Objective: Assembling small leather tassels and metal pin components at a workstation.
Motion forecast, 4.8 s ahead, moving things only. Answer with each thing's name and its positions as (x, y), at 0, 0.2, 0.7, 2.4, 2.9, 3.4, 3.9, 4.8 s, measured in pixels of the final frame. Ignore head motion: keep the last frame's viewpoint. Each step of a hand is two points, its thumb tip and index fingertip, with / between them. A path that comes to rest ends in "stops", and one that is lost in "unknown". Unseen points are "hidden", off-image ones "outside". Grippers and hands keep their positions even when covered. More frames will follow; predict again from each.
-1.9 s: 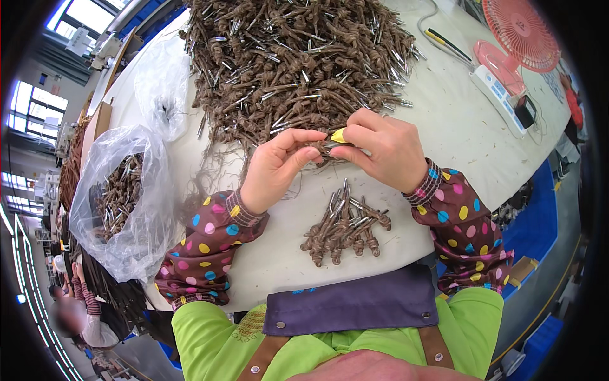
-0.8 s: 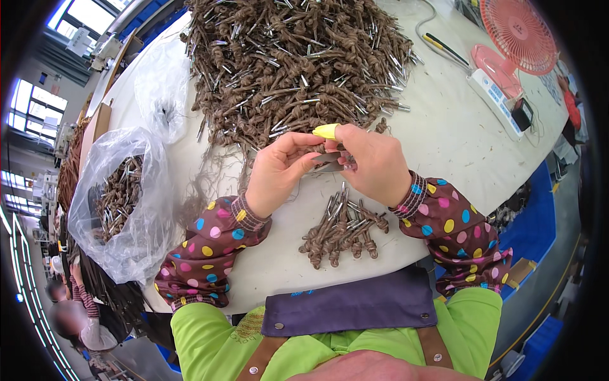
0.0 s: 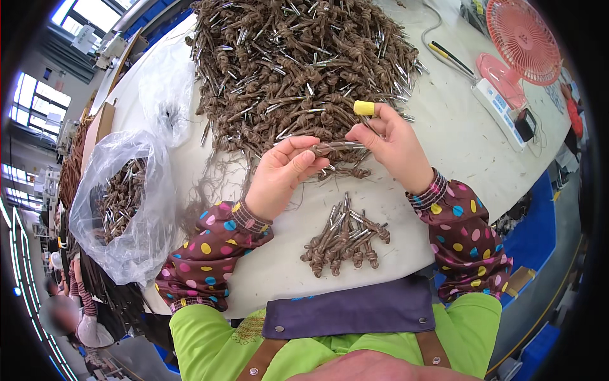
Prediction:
metal thread snips: (367, 124) (363, 124) (362, 145) (339, 158) (341, 160) (367, 125) (348, 161) (352, 151)
knotted brown cord with metal tips: (331, 148) (333, 153) (333, 153) (329, 158) (330, 161) (333, 149) (330, 159) (326, 150)
left hand: (309, 155)/(316, 143) (320, 165)/(317, 148) (315, 159)/(317, 148) (318, 164)/(321, 151) (320, 167)/(322, 153) (320, 166)/(317, 149) (319, 160)/(323, 150) (315, 157)/(315, 146)
right hand: (352, 133)/(357, 111) (346, 135)/(347, 132) (347, 151)/(356, 130) (345, 167)/(358, 155) (346, 165)/(354, 153) (351, 132)/(356, 123) (350, 160)/(336, 128) (345, 160)/(354, 115)

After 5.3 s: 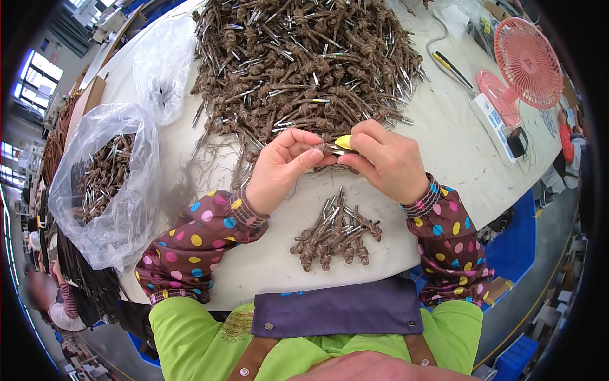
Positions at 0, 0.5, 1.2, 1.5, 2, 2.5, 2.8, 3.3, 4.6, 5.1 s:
metal thread snips: (343, 150) (342, 151) (339, 154) (384, 123) (376, 124) (377, 122) (376, 125) (377, 126) (342, 148) (369, 125)
knotted brown cord with metal tips: (326, 149) (327, 150) (329, 152) (337, 142) (341, 153) (341, 152) (337, 154) (338, 147) (323, 147) (335, 137)
right hand: (343, 160)/(355, 147) (346, 159)/(356, 148) (344, 160)/(353, 149) (357, 126)/(364, 116) (348, 138)/(349, 133) (350, 128)/(354, 137) (348, 132)/(349, 132) (346, 133)/(349, 133) (344, 157)/(353, 138) (346, 132)/(347, 129)

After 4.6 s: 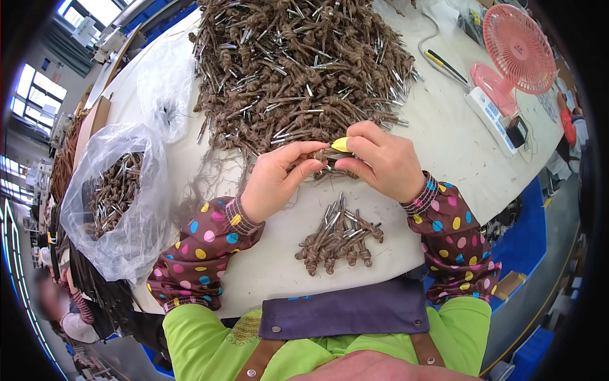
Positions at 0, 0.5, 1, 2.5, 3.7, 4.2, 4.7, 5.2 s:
metal thread snips: (339, 155) (363, 131) (359, 154) (358, 152) (367, 154) (359, 148) (358, 148) (349, 151)
knotted brown cord with metal tips: (322, 156) (332, 146) (336, 153) (332, 159) (331, 158) (334, 155) (335, 167) (324, 164)
left hand: (316, 163)/(320, 145) (319, 167)/(315, 148) (326, 175)/(330, 147) (316, 171)/(316, 149) (318, 176)/(322, 152) (309, 162)/(316, 141) (311, 176)/(315, 167) (316, 175)/(316, 173)
right hand: (341, 164)/(348, 145) (341, 140)/(343, 137) (340, 156)/(344, 145) (340, 159)/(347, 147) (346, 157)/(342, 144) (341, 156)/(347, 146) (338, 161)/(340, 157) (334, 160)/(333, 155)

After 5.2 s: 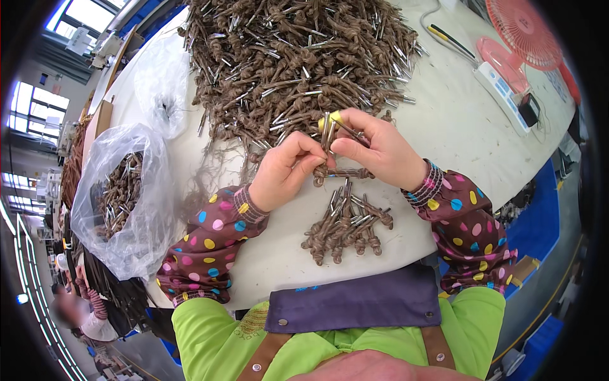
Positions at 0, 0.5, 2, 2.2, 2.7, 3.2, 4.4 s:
metal thread snips: (352, 132) (333, 150) (355, 178) (369, 127) (334, 102) (353, 116) (327, 138)
knotted brown cord with metal tips: (326, 148) (312, 148) (337, 218) (335, 229) stops
knotted brown cord with metal tips: (348, 173) (348, 173) hidden (339, 150) (306, 123) (304, 122) (305, 152)
left hand: (319, 159)/(319, 157) (309, 147)/(308, 143) (327, 174)/(327, 163) (320, 161)/(317, 152) (306, 139)/(310, 140) (271, 123)/(267, 100) (299, 142)/(291, 138)
right hand: (336, 142)/(335, 138) (330, 160)/(339, 149) (342, 194)/(338, 181) (351, 148)/(351, 138) (314, 119)/(305, 103) (331, 131)/(328, 114) (320, 146)/(333, 130)

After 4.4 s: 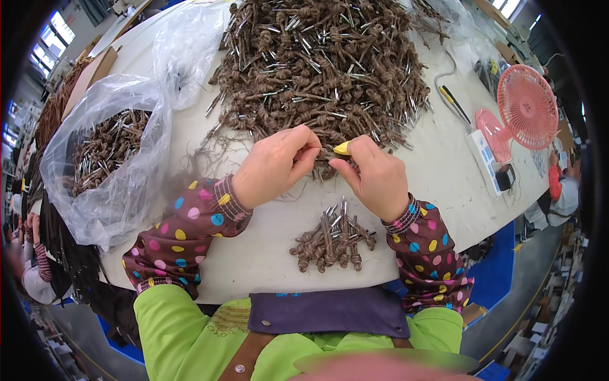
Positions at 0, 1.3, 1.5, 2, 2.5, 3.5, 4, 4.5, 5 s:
metal thread snips: (341, 157) (354, 155) (351, 162) (354, 160) (365, 149) (363, 152) (338, 164) (339, 164) (359, 153)
knotted brown cord with metal tips: (323, 164) (329, 147) (328, 150) (329, 147) (325, 135) (326, 166) (328, 175) (327, 173) (324, 149)
left hand: (315, 154)/(310, 148) (319, 151)/(327, 133) (320, 152)/(325, 146) (319, 152)/(316, 154) (283, 114)/(282, 95) (311, 149)/(310, 143) (317, 160)/(316, 155) (318, 162)/(316, 158) (305, 135)/(305, 121)
right hand: (333, 163)/(348, 152) (335, 160)/(344, 135) (331, 164)/(340, 139) (333, 164)/(341, 142) (345, 149)/(344, 149) (342, 160)/(352, 144) (333, 170)/(348, 162) (334, 172)/(347, 159) (340, 157)/(345, 146)

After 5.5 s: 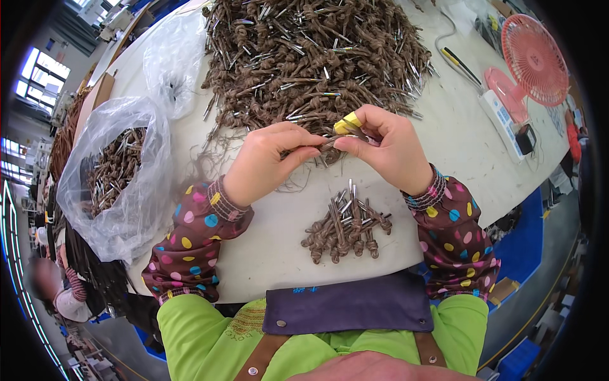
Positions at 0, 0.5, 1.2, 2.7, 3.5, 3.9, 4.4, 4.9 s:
metal thread snips: (360, 132) (364, 120) (344, 147) (355, 127) (356, 134) (358, 128) (363, 121) (352, 132)
knotted brown cord with metal tips: (328, 143) (331, 159) (318, 152) (332, 153) (331, 160) (337, 156) (335, 147) (333, 142)
left hand: (310, 153)/(320, 140) (316, 158)/(316, 157) (308, 137)/(311, 137) (321, 164)/(324, 160) (322, 155)/(337, 155) (325, 170)/(332, 161) (316, 153)/(319, 144) (327, 165)/(321, 142)
right hand: (339, 144)/(347, 131) (343, 136)/(342, 127) (332, 151)/(347, 142) (329, 143)/(334, 126) (333, 148)/(331, 124) (337, 142)/(332, 124) (341, 134)/(336, 116) (335, 142)/(335, 121)

